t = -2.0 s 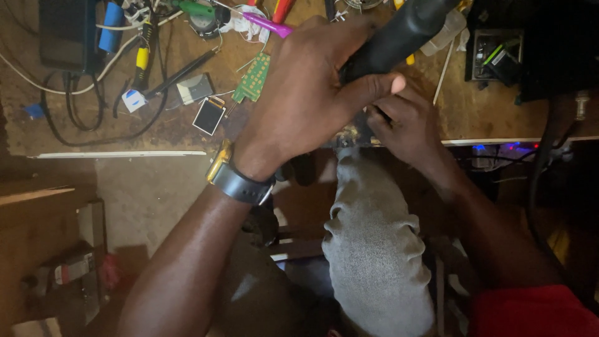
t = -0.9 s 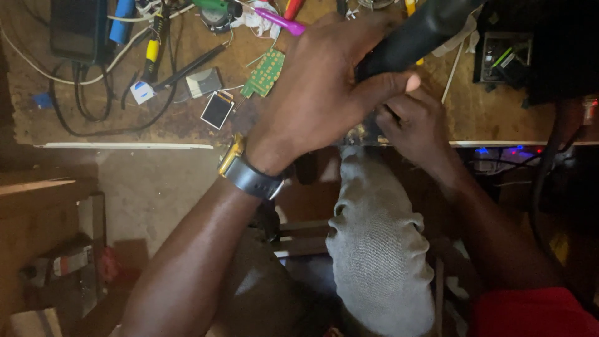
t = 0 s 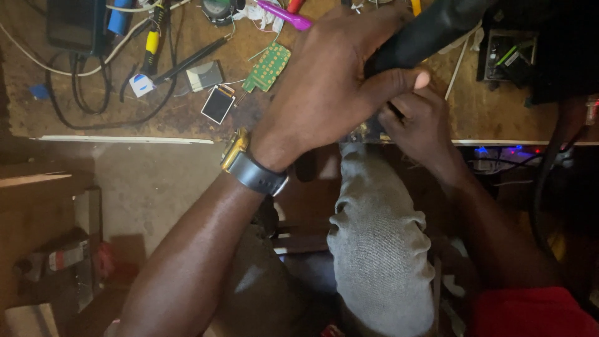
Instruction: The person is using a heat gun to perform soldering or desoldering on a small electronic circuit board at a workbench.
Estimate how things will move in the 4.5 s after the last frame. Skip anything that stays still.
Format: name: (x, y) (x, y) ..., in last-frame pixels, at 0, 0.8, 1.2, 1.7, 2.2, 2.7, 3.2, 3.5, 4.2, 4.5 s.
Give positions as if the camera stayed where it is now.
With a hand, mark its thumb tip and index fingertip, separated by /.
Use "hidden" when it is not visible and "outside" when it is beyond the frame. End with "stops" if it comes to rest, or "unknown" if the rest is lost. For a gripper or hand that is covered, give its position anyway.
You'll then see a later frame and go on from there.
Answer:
left hand: (426, 76)/(403, 56) (425, 78)/(397, 61) (425, 79)/(401, 58) (428, 79)/(399, 59) (425, 79)/(404, 56) (425, 77)/(390, 64) (427, 82)/(400, 61) (427, 84)/(403, 63) (429, 82)/(405, 57) (427, 83)/(400, 63)
right hand: (390, 106)/(403, 117) (388, 107)/(396, 113) (386, 106)/(397, 113) (387, 107)/(395, 113) (387, 104)/(395, 111) (389, 107)/(394, 111) (388, 108)/(397, 113) (386, 107)/(391, 107) (385, 105)/(396, 114) (386, 107)/(394, 112)

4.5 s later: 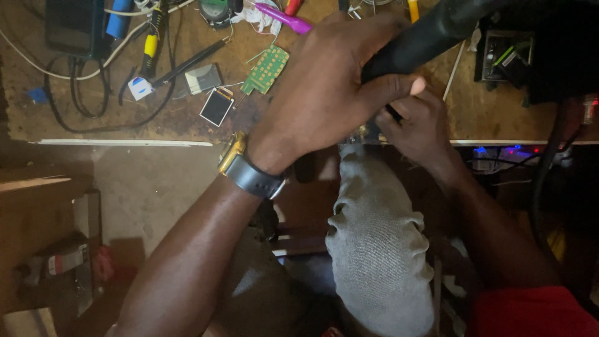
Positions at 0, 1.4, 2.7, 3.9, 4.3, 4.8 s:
black hot air gun: (408, 51) (372, 44) (353, 44) stops
black tweezers: (393, 113) (368, 122) (360, 114) stops
left hand: (426, 83)/(398, 64) (388, 77)/(368, 50) (375, 75)/(358, 49) (377, 76)/(353, 59) (377, 75)/(357, 55) (377, 77)/(358, 54)
right hand: (385, 107)/(393, 113) (358, 108)/(354, 106) (352, 103)/(350, 106) (354, 102)/(363, 116) (353, 102)/(359, 112) (352, 102)/(358, 113)

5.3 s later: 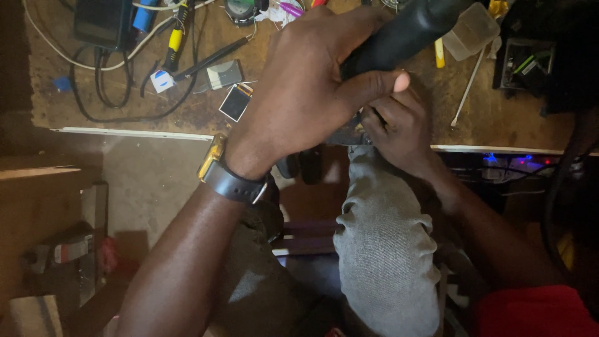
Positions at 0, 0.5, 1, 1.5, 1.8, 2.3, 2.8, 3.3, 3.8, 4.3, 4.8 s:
black tweezers: (378, 116) (378, 116) (378, 116) (378, 124) (377, 129) (379, 125) (380, 111) stops
left hand: (408, 77)/(394, 49) (407, 77)/(386, 54) (405, 75)/(387, 55) (406, 75)/(386, 54) (405, 75)/(388, 52) (403, 74)/(386, 51) (402, 71)/(393, 23) (401, 72)/(395, 25) (403, 73)/(392, 34) (406, 73)/(392, 35) (407, 75)/(382, 53)
right hand: (372, 103)/(372, 109) (370, 103)/(374, 112) (372, 101)/(369, 107) (372, 111)/(360, 108) (371, 117)/(363, 113) (374, 110)/(364, 107) (371, 100)/(370, 102) (370, 98)/(377, 113) (371, 96)/(384, 114) stops

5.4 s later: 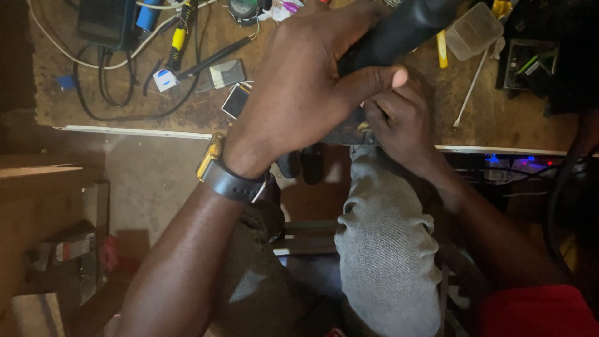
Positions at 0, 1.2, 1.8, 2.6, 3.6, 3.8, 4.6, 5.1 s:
black hot air gun: (384, 40) (383, 40) (381, 36) (442, 53) (513, 82) (508, 93) (591, 97) outside
black tweezers: (381, 110) (380, 110) (387, 105) (430, 108) hidden hidden hidden hidden
left hand: (406, 72)/(393, 34) (406, 73)/(398, 24) (405, 69)/(397, 24) (422, 65)/(435, 19) outside outside outside (356, 144)/(358, 133)
right hand: (372, 97)/(379, 111) (370, 96)/(377, 111) (381, 90)/(379, 96) (426, 106)/(421, 93) outside outside outside outside

